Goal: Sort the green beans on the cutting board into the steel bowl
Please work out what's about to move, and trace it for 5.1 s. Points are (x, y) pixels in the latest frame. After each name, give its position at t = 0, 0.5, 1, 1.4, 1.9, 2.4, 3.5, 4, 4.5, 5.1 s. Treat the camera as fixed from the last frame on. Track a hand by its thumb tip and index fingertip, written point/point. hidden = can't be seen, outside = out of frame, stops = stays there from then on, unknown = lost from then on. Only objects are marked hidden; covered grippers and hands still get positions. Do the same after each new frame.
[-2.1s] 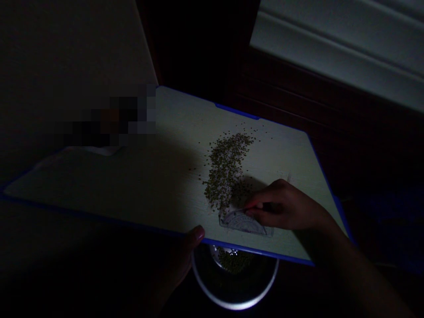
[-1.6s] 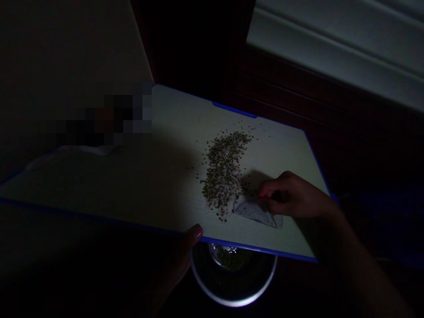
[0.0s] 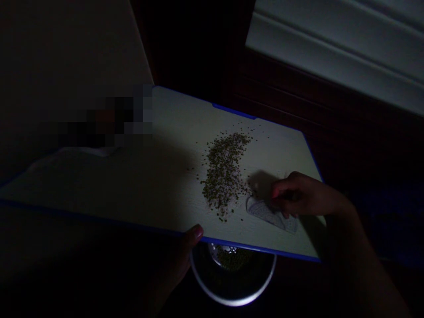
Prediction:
clear plastic protractor: (270, 214) (268, 218) (268, 211) (268, 213) (268, 214) (268, 212) (256, 232) (258, 210) (257, 213) (256, 218)
right hand: (274, 209)/(282, 214) (272, 213)/(278, 216) (272, 204)/(279, 208) (272, 206)/(280, 211) (274, 210)/(280, 214) (272, 205)/(279, 210) (258, 226)/(258, 230) (261, 202)/(262, 205) (258, 208)/(258, 209) (257, 212)/(257, 215)

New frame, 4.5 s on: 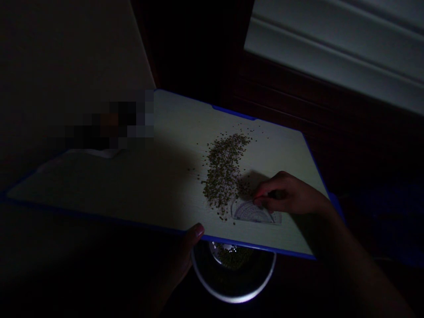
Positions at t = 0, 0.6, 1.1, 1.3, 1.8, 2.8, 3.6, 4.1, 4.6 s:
clear plastic protractor: (256, 212) (255, 216) (250, 231) (250, 231) (248, 218) (243, 229) (243, 218) (240, 219) (243, 220)
left hand: (201, 224)/(209, 216) (200, 224)/(211, 216) (201, 225)/(210, 227) (200, 225)/(208, 225) unknown
right hand: (257, 207)/(257, 208) (256, 210)/(256, 214) (252, 226)/(254, 230) (252, 225)/(255, 229) (250, 212)/(253, 216) (247, 224)/(246, 228) (246, 212)/(250, 215) (242, 213)/(239, 213) (243, 214)/(242, 216)

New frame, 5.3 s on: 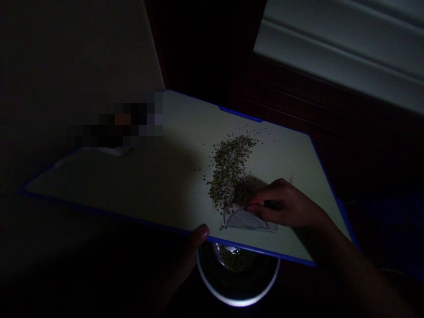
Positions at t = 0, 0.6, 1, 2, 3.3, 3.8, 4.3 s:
clear plastic protractor: (250, 220) (246, 228) (249, 215) (245, 226) (245, 212) (240, 215) (240, 226)
left hand: (206, 225)/(216, 219) (207, 225)/(217, 224) (207, 226)/(215, 220) (208, 225)/(219, 222) (207, 225)/(219, 224) (208, 225)/(218, 222) (209, 226)/(217, 232)
right hand: (250, 216)/(249, 217) (248, 225)/(246, 226) (249, 209)/(247, 210) (247, 221)/(245, 222) (247, 204)/(247, 205) (242, 210)/(239, 207) (242, 223)/(239, 221)

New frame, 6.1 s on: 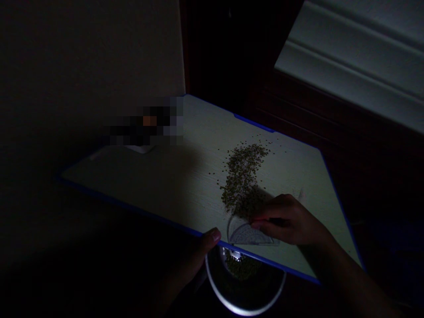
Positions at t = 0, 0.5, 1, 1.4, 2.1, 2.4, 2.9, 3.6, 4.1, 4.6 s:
clear plastic protractor: (252, 233) (271, 215) (262, 239) (264, 228) (296, 181) (286, 195) (271, 203) (266, 217) (266, 217) (273, 210)
left hand: (217, 231)/(219, 243) (215, 228)/(224, 227) (215, 229)/(223, 231) (215, 227)/(220, 223) (206, 224)/(211, 219) (202, 217)/(205, 208) (199, 217)/(203, 211) (200, 217)/(199, 206) (201, 217)/(200, 210) (199, 218)/(198, 212)
right hand: (254, 230)/(252, 229) (269, 207)/(268, 210) (262, 233)/(263, 237) (270, 220)/(271, 225) (303, 189)/(301, 178) (299, 205)/(296, 188) (283, 214)/(279, 202) (277, 228)/(270, 214) (278, 226)/(272, 215) (284, 217)/(280, 209)

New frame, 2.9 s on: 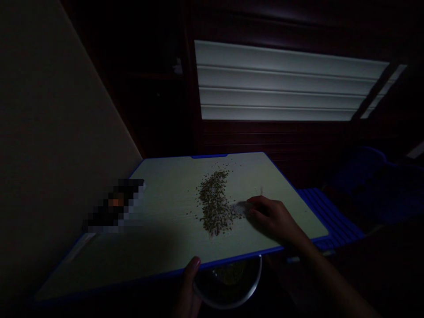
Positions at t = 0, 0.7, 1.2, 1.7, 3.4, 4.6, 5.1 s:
clear plastic protractor: (242, 209) (240, 221) (241, 222) (245, 213) (248, 230) (254, 234) (252, 237)
right hand: (252, 212)/(247, 205) (250, 225)/(241, 217) (251, 223)/(244, 217) (254, 213)/(249, 210) (258, 225)/(253, 223) (260, 227)/(256, 227) (259, 231)/(254, 230)

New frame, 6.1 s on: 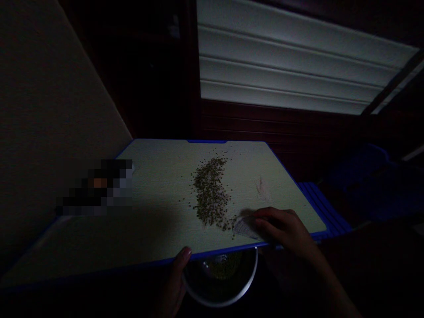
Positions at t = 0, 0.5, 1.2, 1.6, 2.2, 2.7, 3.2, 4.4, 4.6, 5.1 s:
clear plastic protractor: (248, 227) (248, 228) (248, 229) (249, 223) (247, 233) (248, 224) (247, 230) (242, 234) (245, 229) (243, 235)
left hand: (188, 247)/(188, 238) (189, 247)/(191, 237) (190, 245)/(192, 245) (190, 245)/(195, 244) (191, 245)/(194, 244) (191, 245)/(196, 245) (191, 245)/(197, 244) (192, 246)/(197, 246) stops
right hand: (256, 223)/(251, 220) (256, 224)/(251, 221) (258, 225)/(251, 220) (257, 220)/(251, 215) (257, 228)/(250, 224) (258, 221)/(251, 216) (257, 226)/(250, 222) (253, 231)/(246, 225) (258, 224)/(251, 218) (253, 232)/(246, 225)

